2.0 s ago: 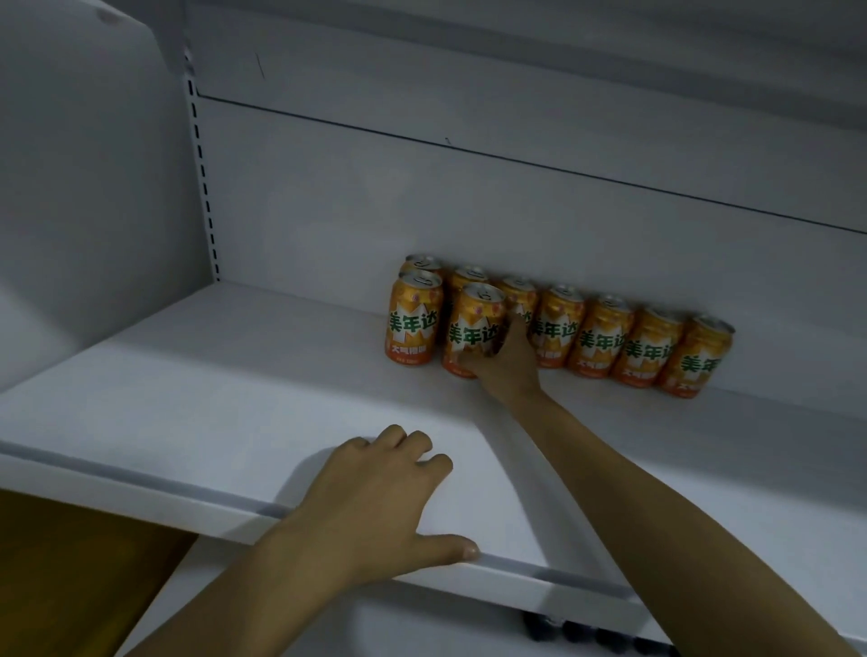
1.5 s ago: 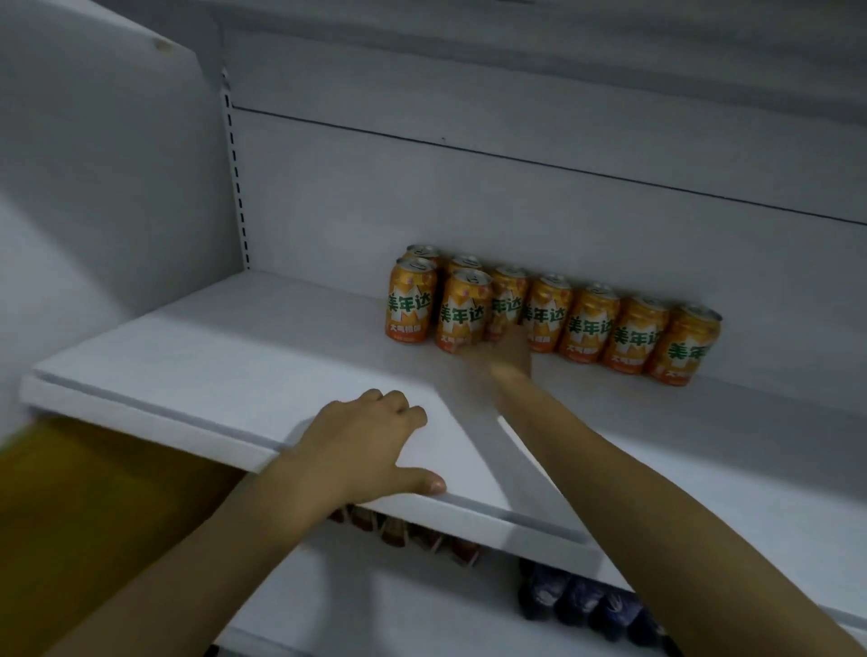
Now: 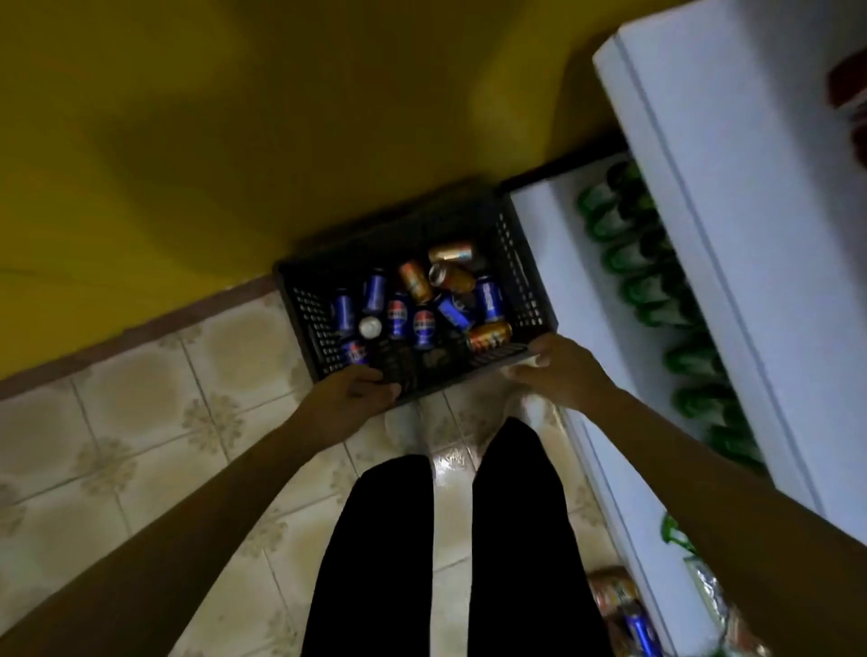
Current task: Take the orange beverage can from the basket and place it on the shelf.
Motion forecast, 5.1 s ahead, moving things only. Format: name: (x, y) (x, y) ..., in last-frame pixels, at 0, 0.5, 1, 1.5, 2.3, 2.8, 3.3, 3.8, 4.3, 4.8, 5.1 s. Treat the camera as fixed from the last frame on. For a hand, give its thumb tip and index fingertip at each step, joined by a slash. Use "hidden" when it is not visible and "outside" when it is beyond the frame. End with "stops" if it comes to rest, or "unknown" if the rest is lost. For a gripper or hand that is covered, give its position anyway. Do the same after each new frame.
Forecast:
orange Mirinda can: (489, 336) (489, 336) (481, 337) (509, 290) hidden hidden hidden hidden hidden hidden hidden
left hand: (410, 381)/(390, 391) (465, 325)/(470, 329) (473, 322)/(468, 333) (462, 289)/(467, 297) unknown

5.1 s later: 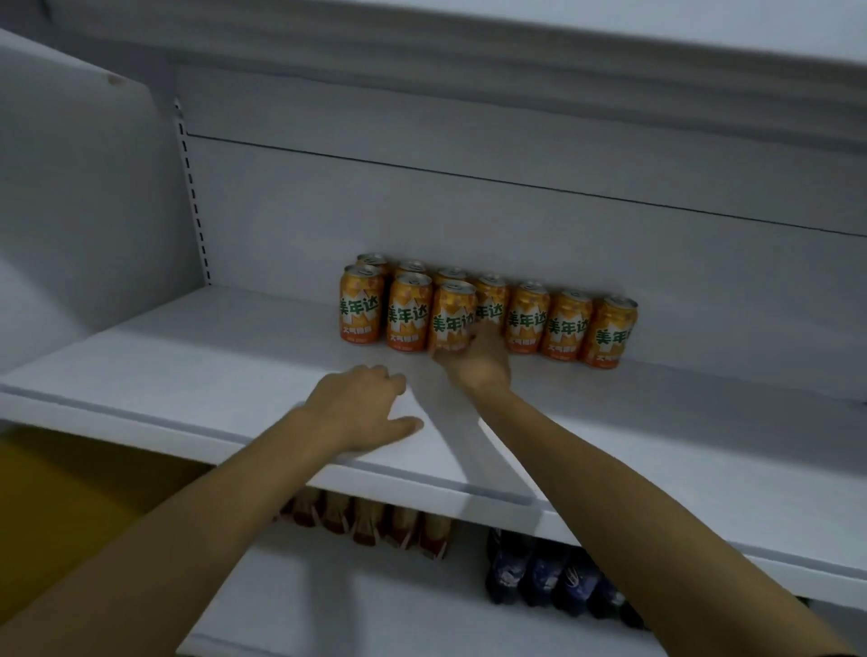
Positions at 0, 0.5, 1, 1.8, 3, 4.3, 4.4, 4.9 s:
orange Mirinda can: outside outside outside outside outside (538, 344) (521, 342) (490, 335)
left hand: (423, 419)/(402, 387) (111, 606)/(51, 537) outside outside outside (509, 512)/(497, 421) (499, 509)/(488, 423) (503, 450)/(494, 398)
right hand: (426, 349)/(465, 328) (222, 555)/(202, 438) outside outside outside (529, 349)/(546, 316) (511, 345)/(532, 309) (478, 336)/(506, 308)

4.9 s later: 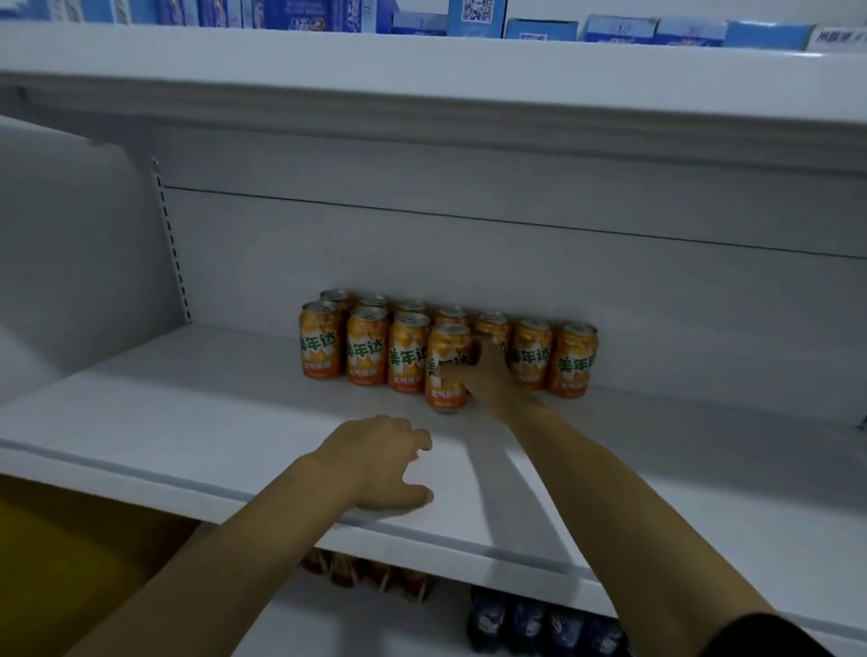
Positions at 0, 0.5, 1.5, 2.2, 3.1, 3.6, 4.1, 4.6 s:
left hand: (436, 486)/(436, 432) (430, 454)/(429, 415) outside outside outside outside outside outside
right hand: (426, 368)/(462, 338) (437, 373)/(468, 346) outside outside outside outside outside outside

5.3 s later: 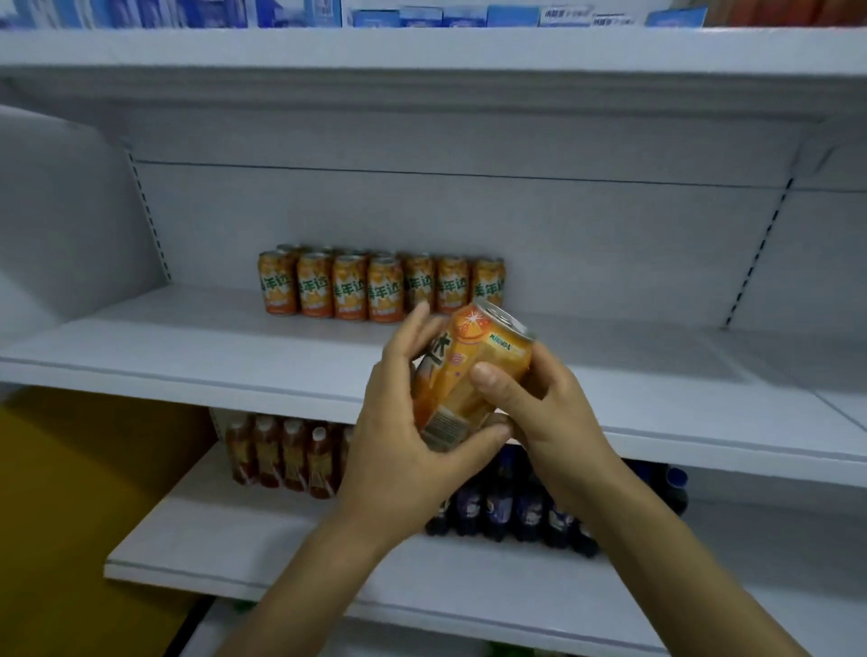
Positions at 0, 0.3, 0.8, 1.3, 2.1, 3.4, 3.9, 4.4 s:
orange Mirinda can: (470, 375) (444, 319) (431, 289) (419, 295) stops
left hand: (511, 426)/(435, 297) (462, 356)/(422, 286) (415, 375)/(400, 363) (406, 366)/(403, 350) (369, 348)/(352, 302) outside outside outside
right hand: (463, 369)/(471, 330) (417, 309)/(445, 289) (412, 298)/(434, 269) (398, 302)/(441, 277) (364, 337)/(383, 301) outside outside outside

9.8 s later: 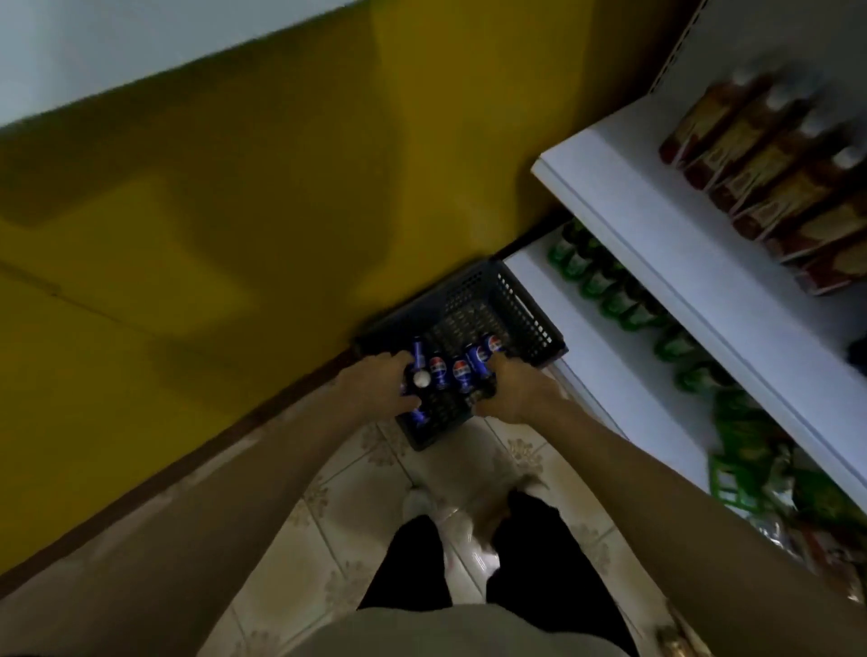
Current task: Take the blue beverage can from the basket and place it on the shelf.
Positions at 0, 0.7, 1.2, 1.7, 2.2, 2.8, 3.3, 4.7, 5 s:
blue Pepsi can: (421, 379) (421, 379) (423, 378) (457, 353) (482, 383) outside hidden hidden outside
left hand: (422, 398)/(411, 360) (432, 387)/(424, 369) (427, 389)/(423, 369) (459, 349)/(447, 342) (465, 412)/(513, 361) outside unknown
right hand: (464, 412)/(481, 362) (447, 378)/(444, 389) (439, 383)/(428, 387) (481, 326)/(461, 340) (514, 358)/(481, 358) outside unknown

